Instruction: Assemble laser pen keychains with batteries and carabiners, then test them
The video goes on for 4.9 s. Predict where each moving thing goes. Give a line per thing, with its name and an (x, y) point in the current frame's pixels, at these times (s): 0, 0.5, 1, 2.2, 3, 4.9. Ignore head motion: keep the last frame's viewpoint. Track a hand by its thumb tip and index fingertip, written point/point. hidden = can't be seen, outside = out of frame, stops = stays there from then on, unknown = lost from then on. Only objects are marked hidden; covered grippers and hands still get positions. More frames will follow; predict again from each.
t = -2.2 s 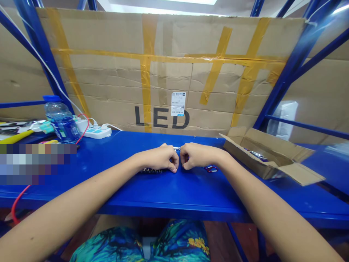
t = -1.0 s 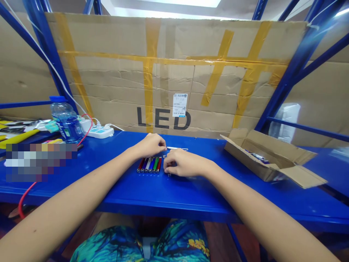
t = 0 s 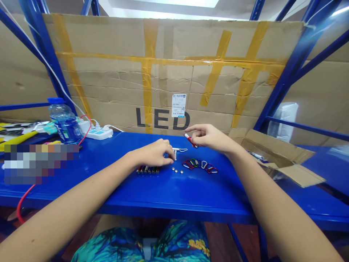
red laser pen: (191, 140) (186, 149) (182, 149) (183, 148) (183, 150) (166, 137)
silver button battery: (176, 171) (176, 171) (176, 171) (178, 161) hidden hidden
left hand: (173, 161)/(174, 163) (173, 165)/(172, 166) (179, 147)/(182, 147) (177, 161)/(175, 160) (180, 152)/(180, 151) (167, 130)/(168, 130)
right hand: (192, 143)/(184, 135) (185, 153)/(183, 153) (179, 154)/(175, 155) (182, 152)/(179, 153) (179, 154)/(180, 157) outside

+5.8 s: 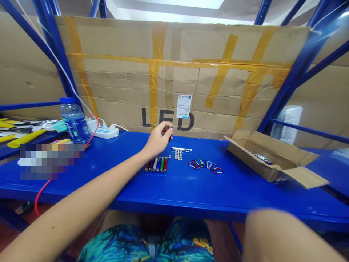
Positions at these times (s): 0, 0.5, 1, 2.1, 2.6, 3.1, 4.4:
red laser pen: (171, 135) (167, 136) (175, 136) (181, 140) (182, 141) stops
silver pen end cap: (170, 156) (170, 156) (170, 156) (173, 140) (178, 138) (178, 139) (181, 140)
left hand: (172, 129)/(173, 129) (169, 131)/(170, 130) (177, 135)/(177, 133) (172, 142)/(173, 144) (178, 139)/(177, 141) stops

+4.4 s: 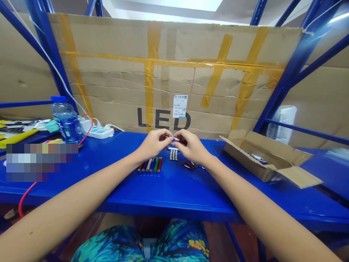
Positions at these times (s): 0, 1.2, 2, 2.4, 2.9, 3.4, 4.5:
red laser pen: (179, 140) (177, 140) (176, 142) (173, 134) (170, 135) (158, 134) (168, 139)
silver pen end cap: (175, 139) (174, 139) (175, 140) (168, 132) (165, 131) (158, 126) (173, 137)
red carabiner: (187, 165) (187, 165) (187, 165) (187, 165) (186, 166) (179, 152) (178, 141)
left hand: (175, 139)/(174, 141) (175, 140)/(174, 142) (175, 144)/(175, 145) (167, 129)/(166, 132) (164, 127)/(163, 129) (159, 122)/(158, 124) (174, 141)/(174, 140)
right hand: (175, 141)/(175, 142) (176, 141)/(176, 143) (175, 143)/(176, 147) (185, 142)/(186, 146) (185, 167)/(188, 166) (179, 148)/(180, 150) (178, 142)/(180, 143)

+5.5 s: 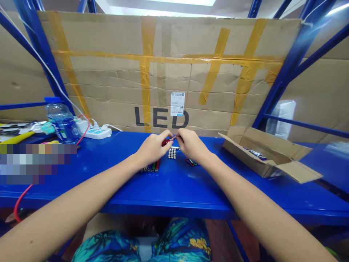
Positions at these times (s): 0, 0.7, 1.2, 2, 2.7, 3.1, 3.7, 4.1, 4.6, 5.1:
red laser pen: (166, 141) (165, 132) (170, 139) (173, 139) stops
left hand: (172, 142)/(173, 140) (167, 133)/(166, 131) (175, 141)/(175, 138) (152, 116)/(167, 124) (154, 117)/(168, 126) stops

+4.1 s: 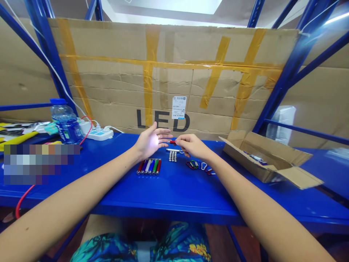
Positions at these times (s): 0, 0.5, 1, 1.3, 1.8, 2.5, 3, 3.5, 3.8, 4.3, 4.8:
left hand: (157, 121)/(171, 131) (157, 121)/(171, 131) (155, 120)/(171, 131) (156, 120)/(171, 131) (157, 121)/(171, 131) (157, 120)/(171, 131) (157, 121)/(171, 132) (157, 121)/(171, 131) (158, 121)/(171, 132) (173, 139)/(173, 138) (171, 139)/(172, 138)
right hand: (176, 142)/(178, 147) (177, 141)/(178, 146) (180, 140)/(179, 144) (180, 142)/(179, 146) (179, 141)/(179, 146) (178, 141)/(178, 145) (179, 141)/(178, 147) (179, 141)/(178, 147) (178, 141)/(179, 146) (179, 144)/(177, 139) (183, 138)/(180, 138)

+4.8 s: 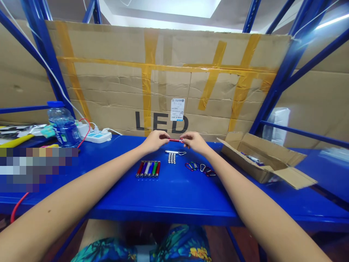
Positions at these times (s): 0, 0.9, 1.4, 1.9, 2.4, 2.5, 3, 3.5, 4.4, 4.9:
red laser pen: (173, 140) (173, 149) stops
red laser pen: (158, 169) (158, 169) (158, 169) (158, 169) (158, 169) (158, 169) (158, 169) (158, 169) (162, 167) (168, 166)
red carabiner: (185, 143) (182, 151) stops
left hand: (170, 141)/(171, 140) (170, 147)/(169, 148) (169, 148)/(169, 149) (171, 151)/(170, 150) (171, 152)/(170, 150) (171, 150)/(170, 150) (167, 145)/(166, 146) (159, 162)/(158, 163) (165, 149)/(163, 152) (165, 150)/(165, 153)
right hand: (182, 140)/(179, 140) (182, 148)/(179, 148) (184, 148)/(181, 149) (184, 151)/(181, 152) (184, 150)/(181, 150) (185, 148)/(182, 148) (188, 145)/(183, 146) (165, 166)/(157, 168) (165, 171)/(166, 173) (168, 173)/(168, 171)

